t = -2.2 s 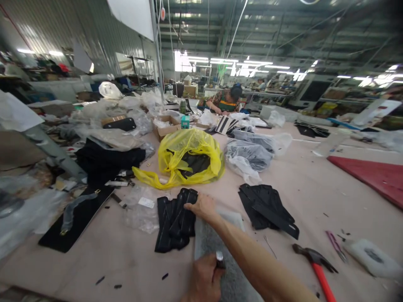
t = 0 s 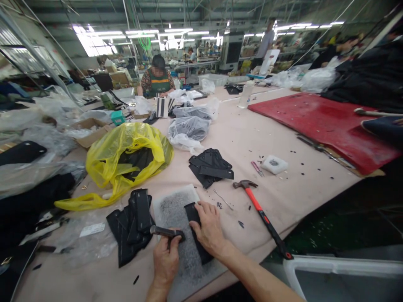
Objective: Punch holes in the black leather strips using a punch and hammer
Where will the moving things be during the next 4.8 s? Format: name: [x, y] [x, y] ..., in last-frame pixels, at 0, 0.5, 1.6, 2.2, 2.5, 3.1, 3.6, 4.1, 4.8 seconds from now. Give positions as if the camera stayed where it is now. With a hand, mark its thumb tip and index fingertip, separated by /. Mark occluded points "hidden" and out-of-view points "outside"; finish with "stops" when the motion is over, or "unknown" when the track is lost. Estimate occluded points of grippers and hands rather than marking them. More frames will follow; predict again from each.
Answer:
red and black claw hammer: [261, 213] [261, 213] [261, 213] [262, 213] [257, 186] [232, 199] [253, 191] [260, 209] [260, 209]
steel hole punch: [167, 232] [181, 199] [189, 204] [192, 204] [192, 200] [193, 203] [190, 201] [190, 201] [177, 208]
left hand: [177, 236]/[178, 232] [189, 204]/[190, 201] [193, 207]/[194, 204] [193, 208]/[196, 206] [192, 209]/[195, 207] [192, 208]/[195, 208] [191, 208]/[194, 209] [192, 207]/[194, 207] [187, 212]/[189, 209]
right hand: [195, 222]/[194, 209] [199, 238]/[197, 218] [203, 234]/[201, 215] [256, 215]/[258, 215] [251, 186]/[250, 196] [232, 196]/[240, 204] [246, 196]/[254, 207] [219, 223]/[215, 205] [203, 227]/[198, 217]

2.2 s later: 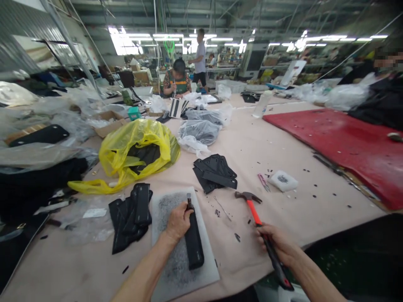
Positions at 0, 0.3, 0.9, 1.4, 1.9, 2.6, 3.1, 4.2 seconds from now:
red and black claw hammer: [261, 229] [259, 200] [229, 208] [254, 204] [259, 224] stops
steel hole punch: [190, 206] [190, 202] [191, 205] [188, 202] [189, 203] [175, 207] [179, 211] [178, 210]
right hand: [254, 230]/[256, 231] [252, 198]/[249, 209] [229, 205]/[237, 215] [245, 208]/[252, 221] [214, 230]/[213, 212] [197, 231]/[194, 220] [194, 211]/[191, 212] [246, 238]/[246, 227]

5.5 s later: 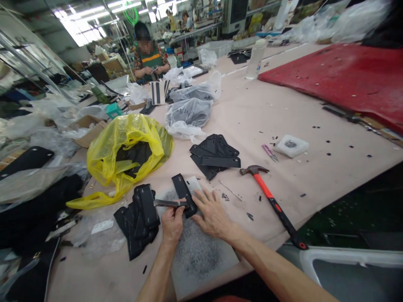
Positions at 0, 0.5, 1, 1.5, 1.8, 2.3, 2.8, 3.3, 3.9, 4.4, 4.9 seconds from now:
red and black claw hammer: [271, 198] [271, 198] [271, 198] [270, 198] [271, 208] [226, 214] [260, 205] [281, 199] [277, 204] stops
steel hole punch: [170, 203] [170, 205] [177, 206] [183, 203] [185, 202] [186, 203] [186, 200] [187, 202] [170, 201] [165, 210] [169, 213]
black leather strip: [184, 195] [184, 193] [184, 193] [183, 194] [183, 194] [183, 194] [183, 194] [183, 194] [183, 192] [182, 197] [201, 186]
left hand: [182, 206]/[184, 201] [183, 207]/[185, 202] [185, 207]/[188, 202] [186, 209]/[189, 205] [185, 210]/[189, 207] [185, 209]/[189, 207] [185, 210]/[189, 207] [185, 210]/[189, 207] [179, 205]/[180, 204] [174, 213]/[176, 209] [172, 217]/[175, 214]
right hand: [194, 217]/[191, 198] [193, 214]/[190, 199] [193, 215]/[190, 199] [266, 201]/[270, 198] [261, 205]/[264, 208] [219, 224]/[230, 231] unknown

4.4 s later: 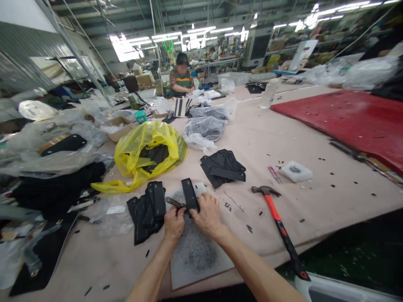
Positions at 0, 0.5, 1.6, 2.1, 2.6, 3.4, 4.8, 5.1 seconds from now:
steel hole punch: [176, 204] [178, 208] hidden [177, 205] [178, 195] [193, 196] [193, 199] [196, 199]
black leather strip: [190, 197] [207, 192] hidden [212, 171] stops
black leather strip: [159, 199] [159, 199] hidden [208, 214] [210, 221] [210, 226] [207, 224] [207, 224]
right hand: [195, 209]/[198, 199] [211, 194]/[213, 195] unknown

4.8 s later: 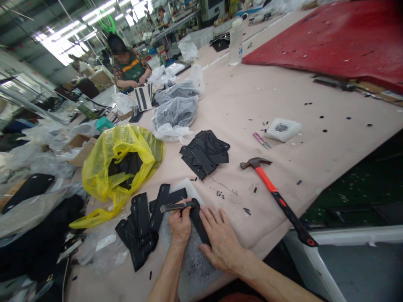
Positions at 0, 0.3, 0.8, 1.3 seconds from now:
steel hole punch: [176, 206] [179, 205] [184, 201] [189, 202]
black leather strip: [200, 225] [200, 225] [203, 226] [205, 232]
right hand: [204, 246]/[199, 214] [203, 244]/[199, 213] [209, 240]/[204, 215] [269, 200]/[271, 199]

